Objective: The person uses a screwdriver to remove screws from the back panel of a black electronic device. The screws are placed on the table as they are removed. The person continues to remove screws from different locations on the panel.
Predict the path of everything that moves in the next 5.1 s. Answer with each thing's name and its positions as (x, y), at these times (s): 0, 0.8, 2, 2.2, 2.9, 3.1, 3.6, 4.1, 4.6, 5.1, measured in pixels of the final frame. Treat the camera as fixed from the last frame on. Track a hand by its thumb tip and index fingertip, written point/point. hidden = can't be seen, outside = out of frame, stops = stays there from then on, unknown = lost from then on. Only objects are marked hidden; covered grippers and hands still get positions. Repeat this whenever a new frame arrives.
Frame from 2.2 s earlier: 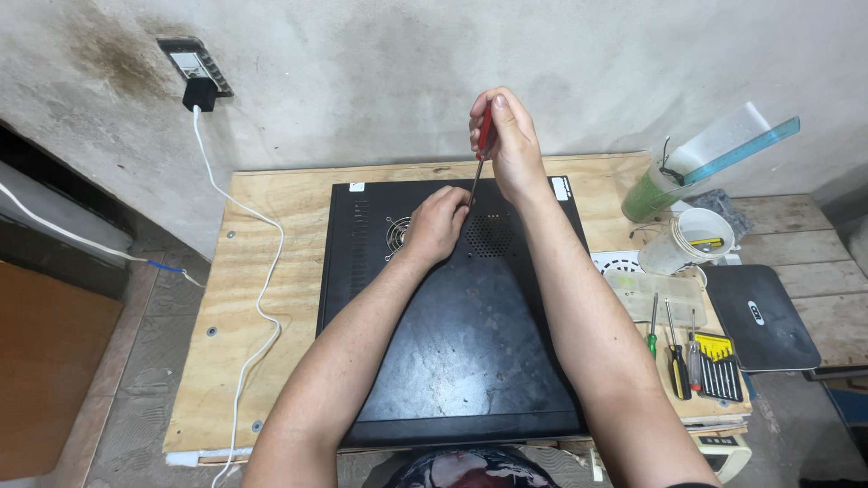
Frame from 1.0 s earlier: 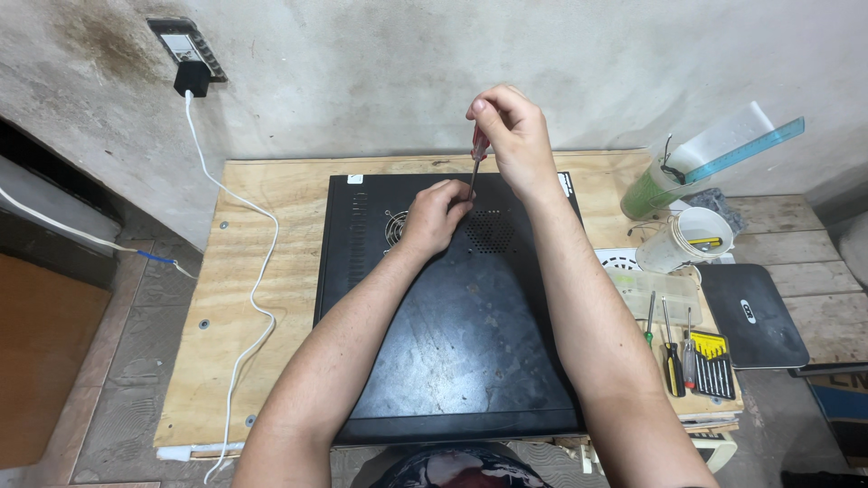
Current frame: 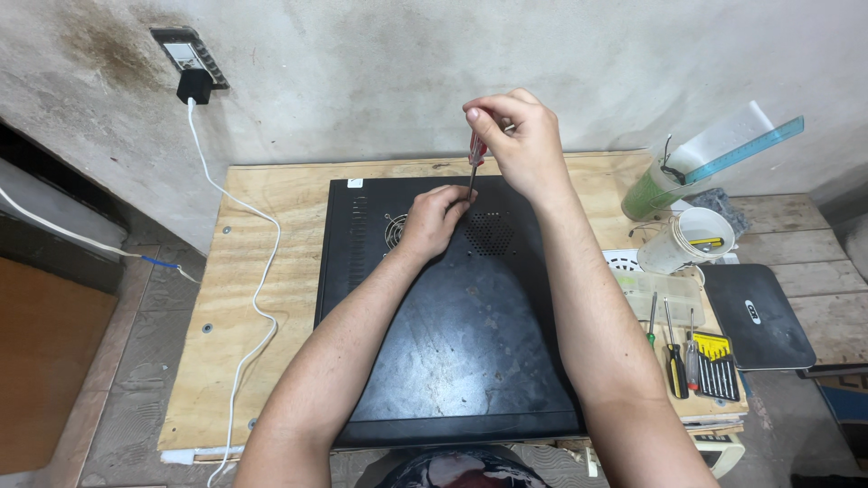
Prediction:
right hand: (470, 111)/(465, 116) (460, 134)/(467, 117) (472, 125)/(470, 105) (477, 125)/(473, 102) (466, 130)/(458, 116) (481, 132)/(456, 114) (476, 124)/(467, 109) (490, 125)/(466, 110) (481, 122)/(466, 109) (482, 119)/(466, 108)

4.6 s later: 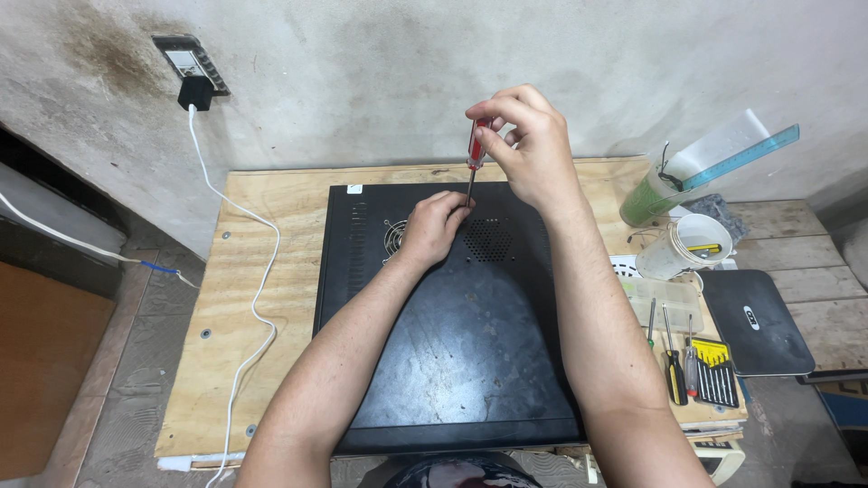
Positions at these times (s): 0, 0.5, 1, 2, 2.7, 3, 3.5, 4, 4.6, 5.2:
red-handled screwdriver: (476, 156) (476, 156) (476, 156) (474, 156) (474, 155) (476, 156) (474, 156) (474, 155) (476, 155) (508, 137)
right hand: (483, 129)/(467, 117) (484, 126)/(468, 116) (483, 127)/(468, 117) (482, 128)/(466, 117) (483, 128)/(467, 118) (484, 129)/(468, 117) (482, 131)/(467, 119) (481, 131)/(468, 118) (484, 128)/(469, 117) (521, 98)/(514, 91)

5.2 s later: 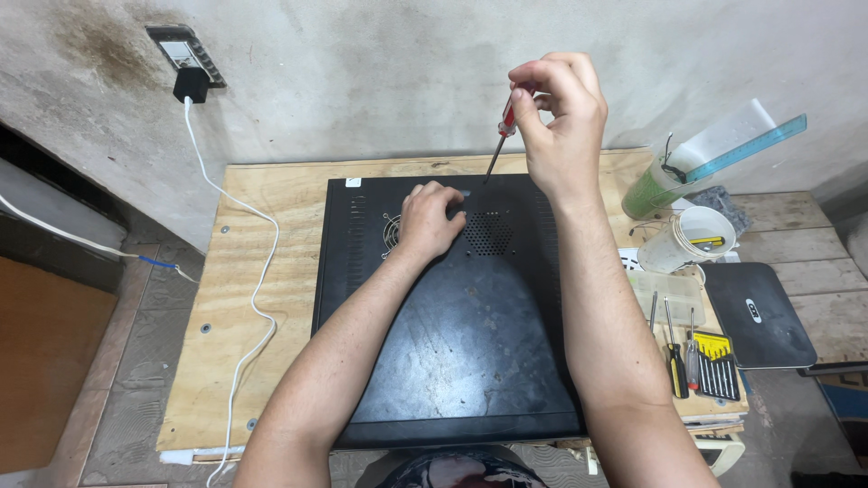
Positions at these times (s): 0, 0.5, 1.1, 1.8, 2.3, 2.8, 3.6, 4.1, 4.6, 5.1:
red-handled screwdriver: (506, 127) (501, 136) (499, 141) (497, 144) (498, 145) (496, 147) (493, 147) (517, 145) hidden hidden
small screw: hidden hidden hidden hidden hidden hidden hidden hidden (464, 172) (506, 217)
left hand: (462, 213)/(464, 200) (467, 214)/(464, 212) (465, 214)/(459, 213) (467, 211)/(457, 210) (469, 211)/(457, 209) (467, 198)/(460, 208) (470, 213)/(462, 207) (479, 216)/(472, 217) (462, 172)/(450, 168) (509, 210)/(495, 203)
right hand: (519, 87)/(512, 79) (513, 92)/(505, 85) (510, 96)/(501, 87) (504, 103)/(495, 94) (504, 103)/(494, 94) (504, 106)/(494, 98) (507, 101)/(493, 90) (549, 77)/(524, 74) (472, 174)/(469, 168) (508, 225)/(508, 219)

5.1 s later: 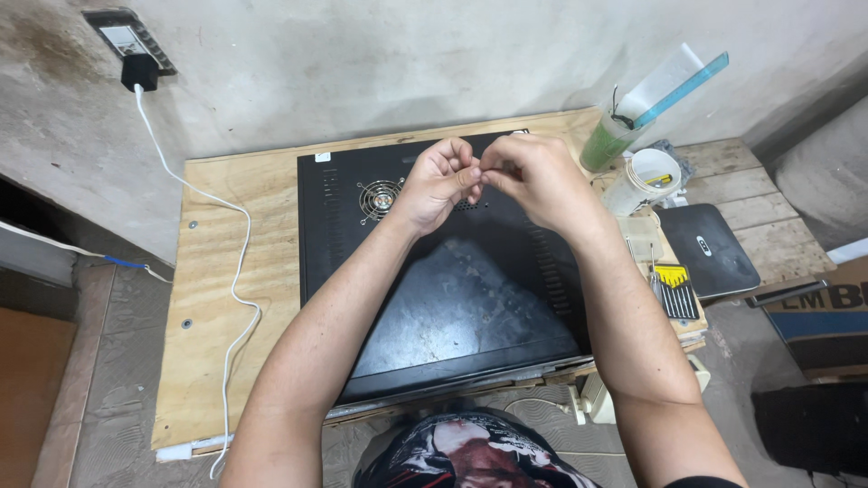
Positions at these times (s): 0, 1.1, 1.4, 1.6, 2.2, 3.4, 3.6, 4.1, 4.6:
red-handled screwdriver: hidden hidden hidden hidden (589, 134) (406, 143) (406, 143) hidden hidden
left hand: (483, 167)/(469, 162) (505, 183)/(499, 193) (487, 165)/(485, 174) (440, 128)/(440, 135) (439, 172)/(439, 145) (422, 166)/(413, 168) (421, 166)/(412, 169) (420, 167)/(414, 170) (419, 169)/(409, 175)
right hand: (485, 177)/(484, 171) (591, 320)/(589, 315) (587, 320)/(585, 312) (608, 294)/(606, 288) (554, 100)/(547, 103) (386, 68)/(376, 76) stops

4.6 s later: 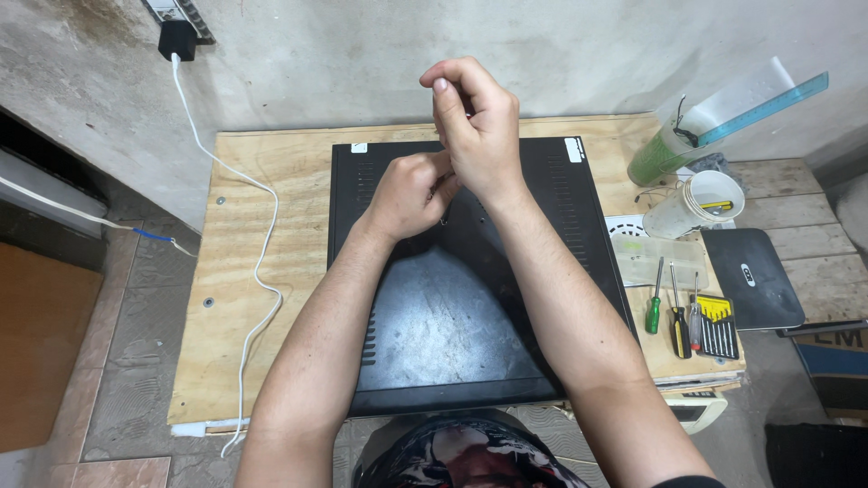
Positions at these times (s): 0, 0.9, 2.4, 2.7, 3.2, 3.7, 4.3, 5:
red-handled screwdriver: hidden (461, 127) (490, 151) (480, 151) (477, 152) (478, 150) (475, 152) (467, 151)
left hand: (458, 178)/(447, 184) (467, 173)/(449, 191) (476, 175)/(463, 190) (471, 174)/(460, 190) (473, 175)/(455, 192) (473, 174)/(455, 193) (474, 174)/(456, 192) (477, 177)/(465, 190)
right hand: (439, 79)/(425, 87) (437, 103)/(418, 94) (480, 158)/(478, 140) (480, 154)/(472, 141) (473, 156)/(469, 143) (474, 156)/(470, 144) (473, 157)/(467, 142) (471, 147)/(454, 142)

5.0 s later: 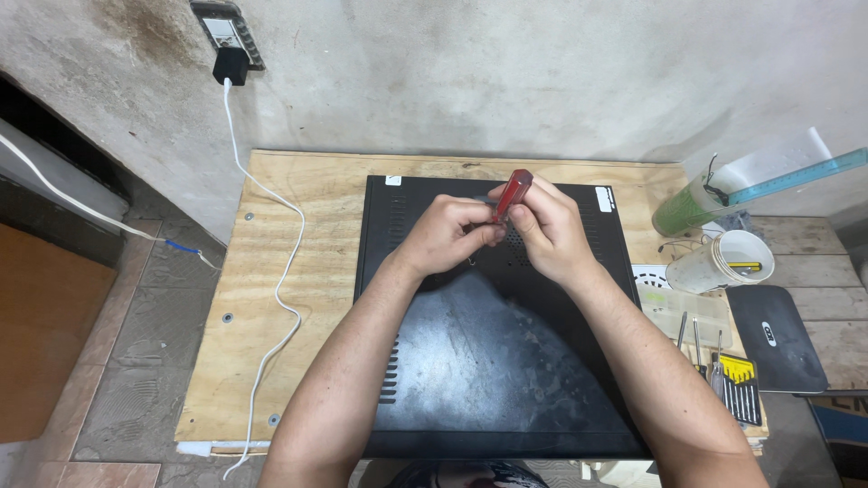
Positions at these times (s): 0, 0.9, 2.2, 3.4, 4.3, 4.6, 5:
right hand: (513, 202)/(494, 192) (504, 197)/(512, 187) (507, 192)/(507, 165) (501, 206)/(511, 169) (497, 205)/(503, 165) (495, 209)/(506, 166) (496, 210)/(510, 169)

